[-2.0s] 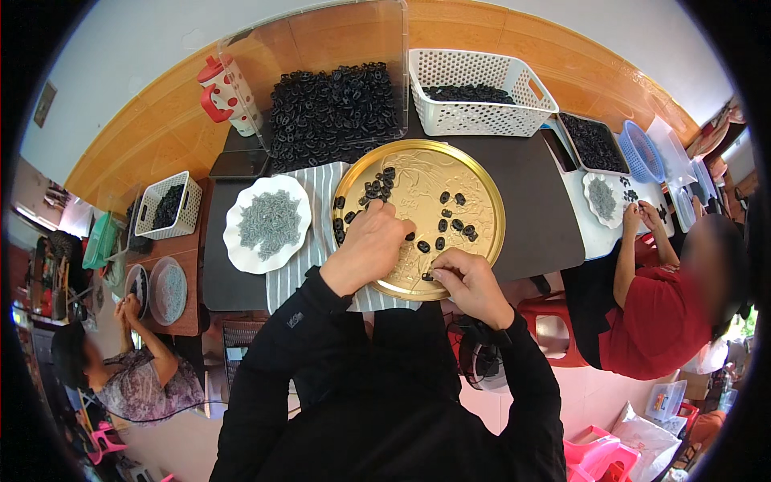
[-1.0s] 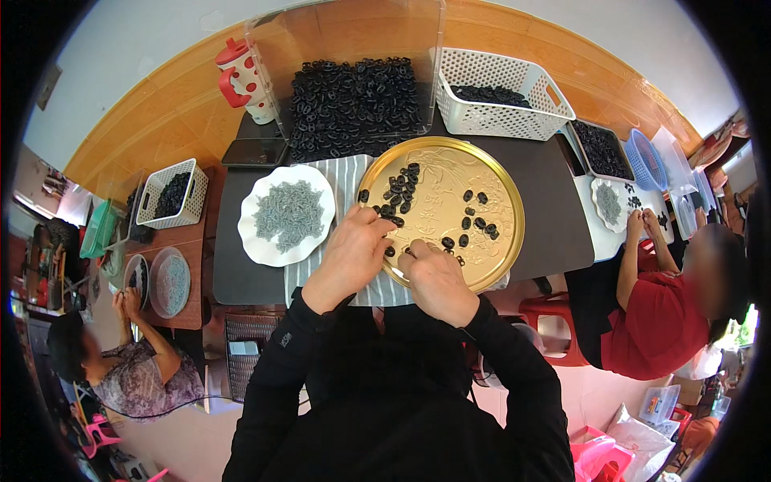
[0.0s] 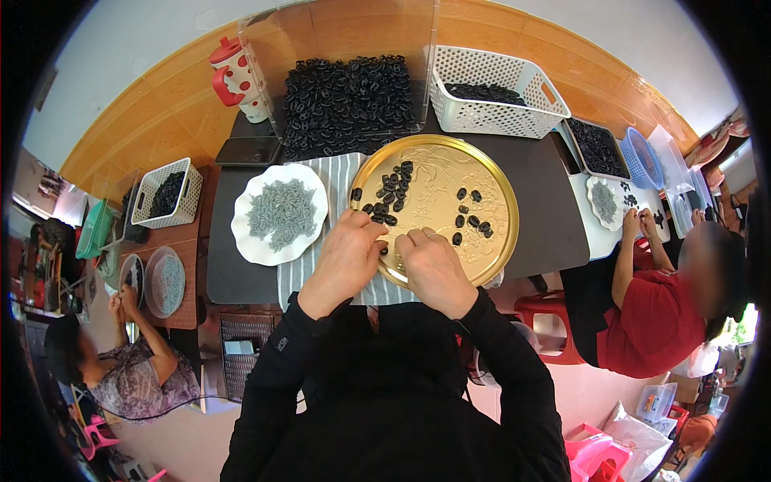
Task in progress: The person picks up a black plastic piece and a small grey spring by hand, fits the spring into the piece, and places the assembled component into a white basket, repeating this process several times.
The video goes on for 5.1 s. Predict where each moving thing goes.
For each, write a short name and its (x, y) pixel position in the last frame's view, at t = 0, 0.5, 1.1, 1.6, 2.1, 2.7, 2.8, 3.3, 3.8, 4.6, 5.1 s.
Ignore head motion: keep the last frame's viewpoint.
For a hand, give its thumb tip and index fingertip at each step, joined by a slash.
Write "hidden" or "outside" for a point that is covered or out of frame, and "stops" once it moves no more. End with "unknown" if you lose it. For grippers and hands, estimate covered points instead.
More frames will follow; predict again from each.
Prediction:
small black plastic insert: hidden hidden hidden (412, 259) (405, 261) (405, 269) (406, 269) (412, 265) (399, 271) (393, 273) (404, 273)
black oval plastic shell: hidden hidden (440, 240) (440, 240) (440, 240) (440, 240) (440, 240) (440, 240) (440, 240) (409, 245) (406, 256)
left hand: (378, 244)/(383, 233) (372, 250)/(375, 240) (419, 268)/(428, 259) (403, 258)/(413, 257) (397, 263)/(405, 257) (402, 272)/(408, 266) (402, 272)/(408, 266) (400, 268)/(405, 258) (395, 274)/(398, 257) (388, 275)/(388, 240) (399, 277)/(403, 247)
right hand: (412, 260)/(407, 251) (416, 256)/(414, 248) (460, 264)/(460, 264) (428, 266)/(427, 265) (417, 265)/(418, 260) (413, 269)/(416, 269) (412, 269)/(416, 270) (424, 267)/(425, 261) (416, 270)/(421, 253) (414, 245)/(407, 242) (415, 254)/(410, 249)

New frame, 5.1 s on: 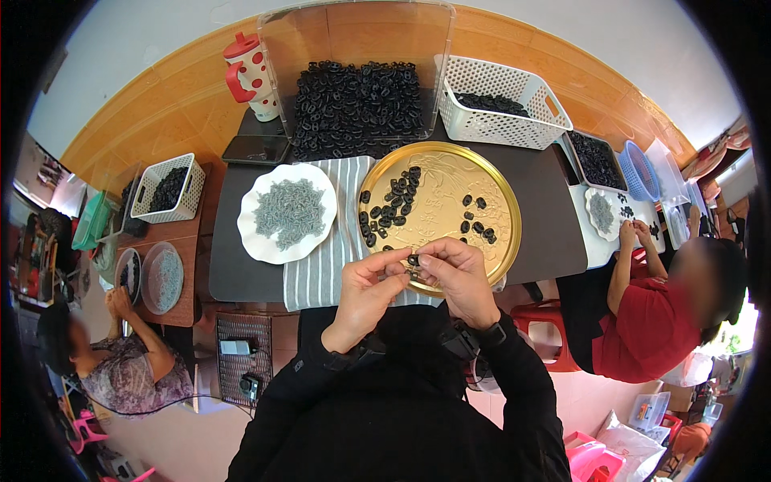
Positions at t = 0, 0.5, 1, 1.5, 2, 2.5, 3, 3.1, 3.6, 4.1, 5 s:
black oval plastic shell: (413, 259) (413, 259) (411, 264) (411, 267) (411, 268) (410, 270) (408, 274) (410, 269) (411, 272) (414, 277) (447, 247)
left hand: (406, 279)/(411, 250) (405, 276)/(409, 251) (406, 276)/(410, 253) (406, 279)/(412, 259) (409, 281)/(413, 258) (407, 282)/(411, 261) (407, 284)/(410, 265) (408, 282)/(411, 262) (404, 283)/(410, 261) (408, 287)/(414, 267) (398, 296)/(406, 276)
right hand: (424, 257)/(418, 252) (425, 259)/(422, 255) (422, 264)/(420, 261) (422, 268)/(419, 264) (423, 269)/(420, 266) (422, 273)/(421, 272) (420, 275)/(419, 276) (421, 272)/(420, 270) (416, 282)/(414, 263) (418, 288)/(420, 273) (459, 246)/(458, 236)

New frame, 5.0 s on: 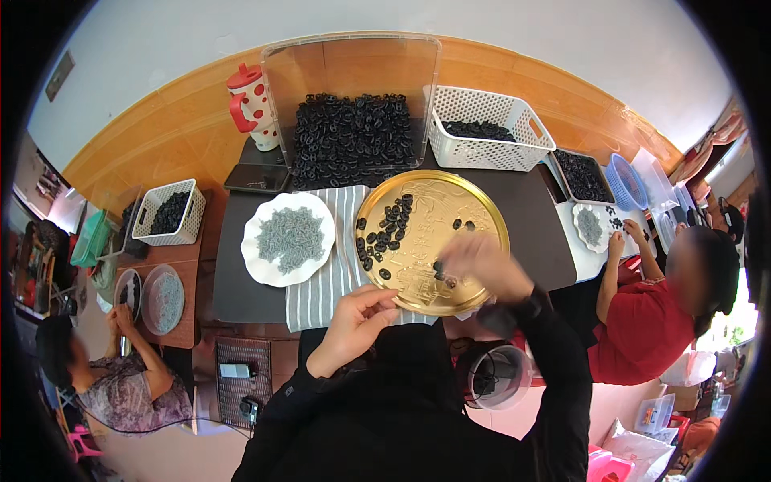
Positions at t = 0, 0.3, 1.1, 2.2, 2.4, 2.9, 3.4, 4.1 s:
left hand: (394, 314)/(401, 295) (387, 315)/(393, 297) (376, 295)/(377, 285) (387, 299)/(390, 286) (398, 314)/(402, 302) (398, 307)/(399, 301) (400, 279)/(404, 273) (402, 297)/(406, 277)
right hand: (450, 265)/(449, 256) (479, 195)/(476, 184) (445, 259)/(450, 255) (434, 289)/(438, 280) (435, 285)/(435, 278) (436, 285)/(434, 279) (434, 284)/(435, 277) (417, 296)/(418, 289)

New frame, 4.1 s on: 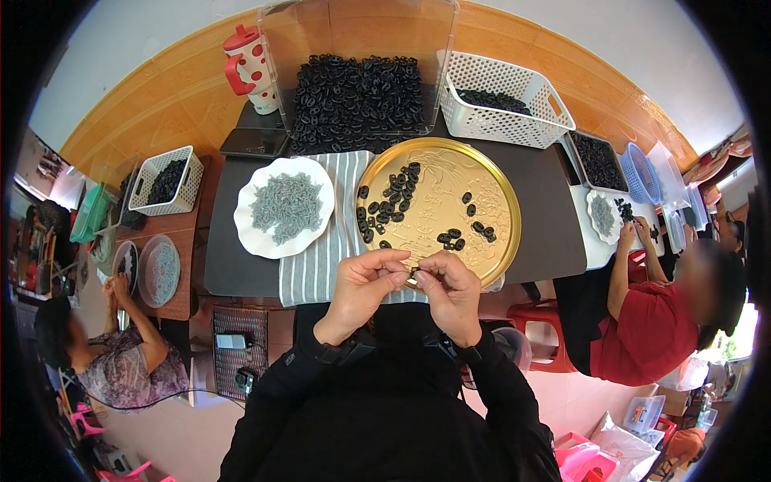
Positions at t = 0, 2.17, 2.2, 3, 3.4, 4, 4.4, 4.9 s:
black oval plastic shell: hidden hidden hidden hidden (437, 248) (417, 270) (420, 264) (413, 275)
left hand: (404, 276)/(409, 254) (418, 277)/(421, 274) (416, 277)/(419, 274) (401, 271)/(403, 258) (409, 281)/(410, 247) (410, 290)/(419, 259) (413, 293)/(418, 258) (407, 293)/(416, 259)
right hand: (419, 274)/(422, 268) (432, 270)/(439, 264) (430, 271)/(437, 266) (447, 244)/(448, 236) (444, 246)/(438, 241) (429, 267)/(427, 265) stops

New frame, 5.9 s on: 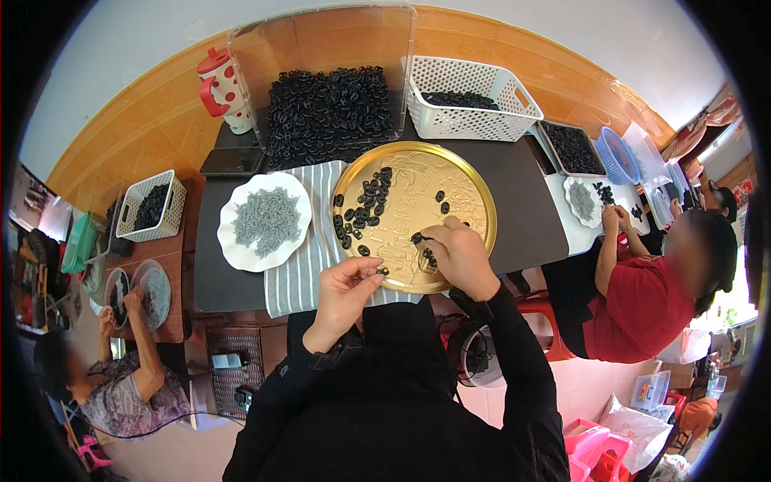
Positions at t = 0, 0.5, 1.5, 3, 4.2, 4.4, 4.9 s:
black oval plastic shell: hidden (415, 247) (405, 270) (386, 271) (388, 274) stops
right hand: (434, 243)/(431, 236) (421, 248)/(423, 241) (414, 269)/(411, 265) (397, 269)/(393, 265) (395, 282)/(393, 271) stops

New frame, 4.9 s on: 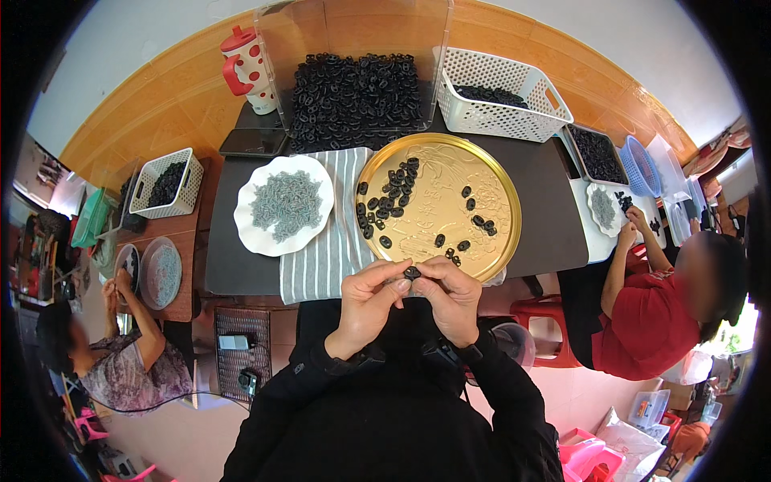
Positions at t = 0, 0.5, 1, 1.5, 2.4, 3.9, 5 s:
black oval plastic shell: (412, 274) (413, 275) (417, 291) hidden hidden hidden hidden
black oval plastic piece: hidden hidden hidden hidden (412, 232) (396, 276) hidden
left hand: (406, 283)/(411, 261) (407, 284)/(412, 263) (412, 296)/(417, 279) (391, 286)/(393, 255) (380, 286)/(387, 266) (395, 280)/(398, 263) (356, 250)/(364, 232)
right hand: (417, 282)/(416, 268) (419, 284)/(418, 268) (420, 294)/(425, 284) (477, 196)/(473, 191) (420, 234)/(422, 226) (453, 245)/(450, 239) (433, 246)/(430, 241)

